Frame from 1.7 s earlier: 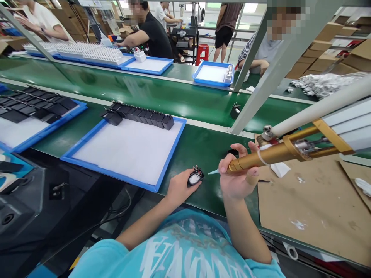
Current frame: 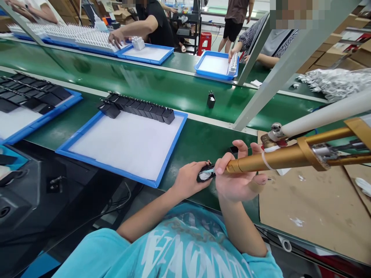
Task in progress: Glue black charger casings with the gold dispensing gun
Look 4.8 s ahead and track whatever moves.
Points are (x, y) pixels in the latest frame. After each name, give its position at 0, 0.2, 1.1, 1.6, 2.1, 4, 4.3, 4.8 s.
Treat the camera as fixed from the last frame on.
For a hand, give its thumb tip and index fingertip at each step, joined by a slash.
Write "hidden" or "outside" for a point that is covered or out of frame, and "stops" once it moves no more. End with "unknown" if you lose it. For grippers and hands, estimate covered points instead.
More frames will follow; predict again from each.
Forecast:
gold dispensing gun: (296, 155) (297, 152) (303, 156) (306, 158) (304, 156) hidden (304, 163) (305, 160)
black charger casing: (205, 174) (198, 171) (199, 172) (198, 167) (195, 170) (193, 145) (195, 147) (198, 150)
black charger casing: (211, 100) (211, 100) (211, 100) (211, 100) (211, 100) (202, 100) (218, 135) (218, 138)
left hand: (210, 178)/(209, 164) (203, 177)/(203, 163) (204, 172)/(208, 165) (205, 172)/(208, 169) (195, 159)/(200, 156) (198, 106)/(202, 91) (213, 139)/(219, 120) (199, 143)/(202, 138)
right hand: (265, 175)/(253, 146) (269, 171)/(258, 145) (280, 171)/(271, 149) (281, 171)/(273, 154) (281, 170)/(275, 151) unknown

